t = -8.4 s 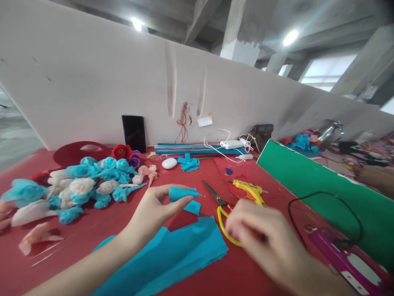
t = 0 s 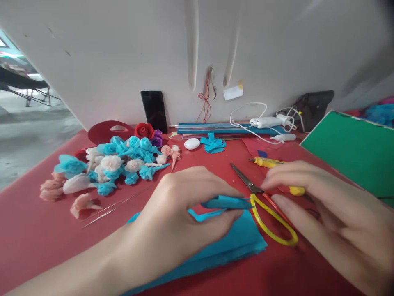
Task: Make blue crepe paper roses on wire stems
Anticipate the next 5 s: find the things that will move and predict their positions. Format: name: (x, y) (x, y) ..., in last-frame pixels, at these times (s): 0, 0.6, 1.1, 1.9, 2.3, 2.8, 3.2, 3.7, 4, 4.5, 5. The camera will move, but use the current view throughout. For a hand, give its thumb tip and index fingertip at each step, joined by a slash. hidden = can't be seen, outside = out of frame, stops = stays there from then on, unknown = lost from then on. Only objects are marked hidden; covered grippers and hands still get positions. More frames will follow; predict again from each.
blue crepe paper rose on wire stem: (227, 203) (233, 214) (231, 213) (225, 199) (227, 200) (226, 199) (228, 202) (228, 204) (223, 198) (222, 172) (217, 180)
left hand: (233, 205)/(248, 199) (242, 220)/(254, 214) (247, 223)/(256, 219) (241, 209)/(243, 217) (240, 211)/(238, 226) (242, 211)/(241, 225) (240, 213)/(241, 223) (240, 213)/(244, 219) (231, 207)/(249, 202) (247, 199)/(247, 176) (241, 198)/(250, 199)
right hand: (281, 194)/(272, 189) (268, 211)/(259, 214) (265, 214)/(257, 217) (271, 227)/(248, 210) (277, 223)/(255, 208) (275, 231)/(258, 215) (274, 225)/(249, 207) (272, 224)/(249, 209) (256, 209)/(248, 208) (249, 203)/(244, 224) (241, 205)/(227, 211)

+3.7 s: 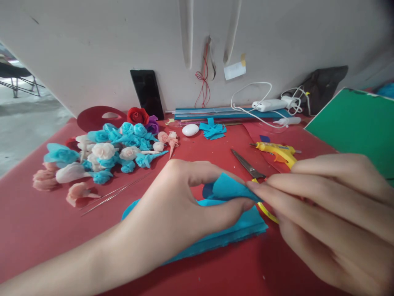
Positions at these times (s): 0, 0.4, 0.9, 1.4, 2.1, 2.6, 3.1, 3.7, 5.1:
blue crepe paper rose on wire stem: (229, 188) (224, 182) (223, 154) (216, 163) (223, 168) (217, 161) (219, 158) (214, 169) (261, 193)
left hand: (242, 197)/(247, 203) (233, 191)/(253, 185) (252, 181)/(251, 156) (244, 181)/(255, 182) (220, 173)/(215, 177) (230, 173)/(222, 181) (247, 185)/(244, 191) (250, 197)/(251, 186) unknown
right hand: (279, 207)/(253, 192) (260, 192)/(251, 191) (253, 186)/(246, 208) (243, 188)/(228, 196) unknown

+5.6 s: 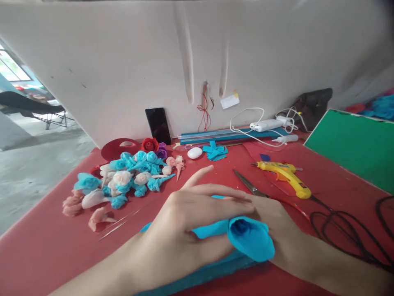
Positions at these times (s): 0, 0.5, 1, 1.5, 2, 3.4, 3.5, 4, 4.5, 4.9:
blue crepe paper rose on wire stem: (251, 238) (253, 237) (250, 232) (247, 214) (250, 163) (207, 195) (207, 195) stops
left hand: (241, 239)/(258, 216) (237, 234)/(257, 203) (223, 216)/(236, 233) (226, 210)/(238, 212) (196, 174)/(192, 178) (144, 217)/(151, 223) (152, 215)/(161, 220) (190, 222)/(190, 235) (192, 256)/(174, 263) (158, 224)/(168, 242)

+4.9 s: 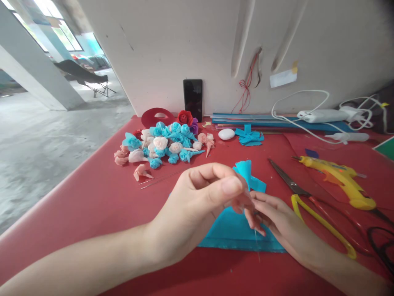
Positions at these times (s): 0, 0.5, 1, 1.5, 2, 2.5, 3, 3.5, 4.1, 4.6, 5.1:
left hand: (243, 173)/(243, 195) (253, 195)/(247, 201) (248, 191)/(243, 198) (248, 191)/(243, 199) (246, 188)/(240, 200) (250, 190)/(243, 197) (236, 185)/(249, 187) (226, 161)/(224, 163) (204, 151)/(215, 152) (181, 196)/(192, 189) (180, 196)/(182, 195)

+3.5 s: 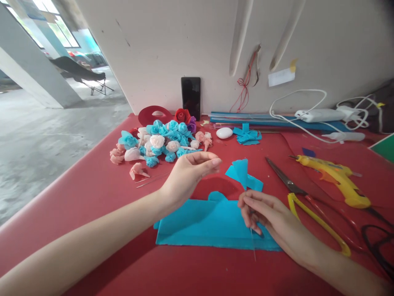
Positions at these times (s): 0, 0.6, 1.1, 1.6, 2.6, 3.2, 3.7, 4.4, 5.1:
blue crepe paper rose on wire stem: (240, 172) (240, 172) (240, 172) (241, 173) (241, 172) (240, 172) (250, 166) (314, 161) (284, 175)
blue crepe paper petal: hidden (178, 194) (178, 194) (176, 196) (179, 196) (183, 190) (209, 164) (300, 152) hidden
left hand: (222, 159)/(221, 161) (200, 149)/(211, 150) (177, 195)/(188, 188) (177, 195)/(178, 194) (172, 188)/(176, 190) (183, 174)/(187, 177) (203, 149)/(204, 150) (281, 158)/(280, 188) (280, 173)/(291, 208)
right hand: (242, 196)/(241, 210) (243, 195)/(241, 211) (243, 197)/(240, 210) (242, 197)/(241, 211) (242, 197)/(240, 210) (243, 197)/(241, 211) (249, 191)/(245, 205) (288, 187)/(278, 203) (276, 209)/(263, 214)

